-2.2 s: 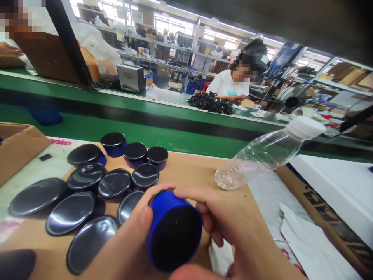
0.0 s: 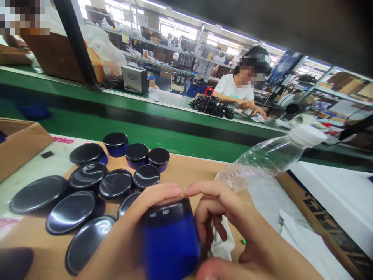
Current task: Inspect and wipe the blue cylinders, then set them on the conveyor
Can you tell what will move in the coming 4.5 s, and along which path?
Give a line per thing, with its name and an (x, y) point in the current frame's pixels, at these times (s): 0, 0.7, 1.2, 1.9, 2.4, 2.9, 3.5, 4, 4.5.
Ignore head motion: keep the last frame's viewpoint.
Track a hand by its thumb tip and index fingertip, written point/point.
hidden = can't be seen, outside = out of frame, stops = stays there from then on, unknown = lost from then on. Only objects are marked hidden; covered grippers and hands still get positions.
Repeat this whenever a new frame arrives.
blue cylinder with black cap: (170, 240) (179, 240) (173, 243) (182, 237) (179, 230) (184, 227) (185, 223) (183, 222) (182, 218)
left hand: (188, 255)/(179, 196) (185, 258)/(183, 201) (165, 200)/(179, 205) (172, 227)/(166, 193) (159, 225)/(170, 199) (175, 237)/(178, 192) (179, 228)/(184, 194) (166, 231)/(172, 191) (167, 225)/(175, 190)
right hand: outside/(176, 194) (173, 257)/(186, 218) outside/(188, 212) (174, 270)/(174, 201) (193, 193)/(167, 178) (184, 187)/(161, 195) (181, 184)/(170, 160) (175, 217)/(176, 160) (193, 234)/(184, 166)

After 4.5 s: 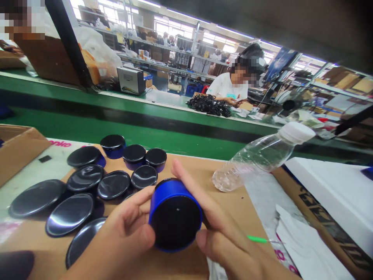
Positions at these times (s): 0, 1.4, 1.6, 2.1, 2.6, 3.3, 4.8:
blue cylinder with black cap: (175, 215) (162, 212) (163, 217) (168, 225) (177, 138) (163, 137) (163, 137)
blue cylinder with black cap: (156, 160) (156, 160) (156, 160) (156, 160) (156, 160) (168, 184) hidden
right hand: (189, 231)/(178, 167) (184, 231)/(178, 168) outside/(161, 173) (175, 220)/(155, 201) (170, 135)/(175, 129) (161, 197)/(170, 161) (214, 189)/(199, 202)

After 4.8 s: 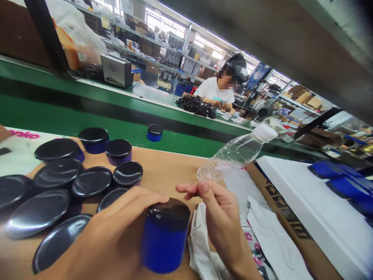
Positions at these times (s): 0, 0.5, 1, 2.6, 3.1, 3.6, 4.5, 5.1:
blue cylinder with black cap: hidden (167, 240) (168, 240) (160, 232) (161, 232) (165, 227) (172, 232) (166, 225)
right hand: (198, 180)/(183, 192) (183, 202)/(183, 216) (212, 190)/(203, 202) (174, 222)/(164, 189) (171, 228)/(163, 193) (179, 211)/(171, 179) (188, 194)/(152, 216) (181, 205)/(164, 182)

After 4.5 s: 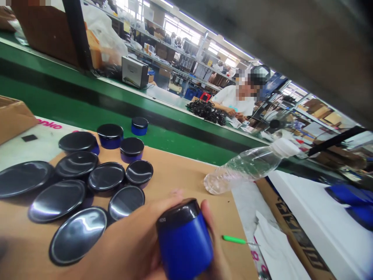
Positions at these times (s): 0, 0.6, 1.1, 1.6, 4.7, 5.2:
blue cylinder with black cap: (184, 239) (178, 230) (181, 248) (180, 253) (180, 214) (182, 219)
left hand: (175, 246)/(189, 205) (162, 236)/(188, 204) (170, 256)/(196, 222) (164, 252)/(189, 224) unknown
right hand: (201, 201)/(161, 218) (195, 211)/(175, 185) (213, 187)/(193, 200) (206, 185)/(183, 191) (176, 259)/(198, 178) (208, 195)/(186, 181)

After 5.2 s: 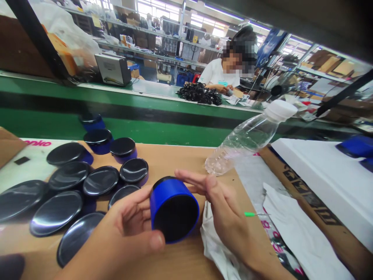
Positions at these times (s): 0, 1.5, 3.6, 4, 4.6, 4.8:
blue cylinder with black cap: (174, 209) (173, 236) (183, 206) (182, 207) (179, 213) (179, 213)
right hand: (199, 180)/(176, 171) (184, 253)/(139, 213) (179, 230)/(182, 179) (175, 229)/(181, 173) (179, 233)/(182, 177) (178, 232)/(183, 178)

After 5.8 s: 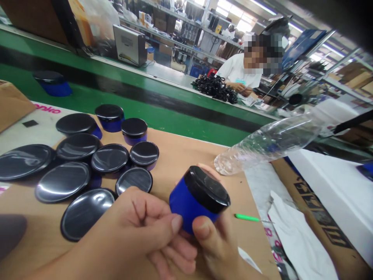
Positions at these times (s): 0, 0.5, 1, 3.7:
blue cylinder with black cap: (199, 200) (198, 199) (198, 197) (176, 91)
blue cylinder with black cap: (144, 156) (144, 156) (144, 156) (176, 184)
left hand: (191, 220)/(191, 252) (192, 218)/(189, 246) (191, 213)/(192, 244) (158, 202)/(169, 153)
right hand: (197, 219)/(192, 171) (193, 221)/(191, 172) (196, 221)/(193, 173) (181, 185)/(179, 152)

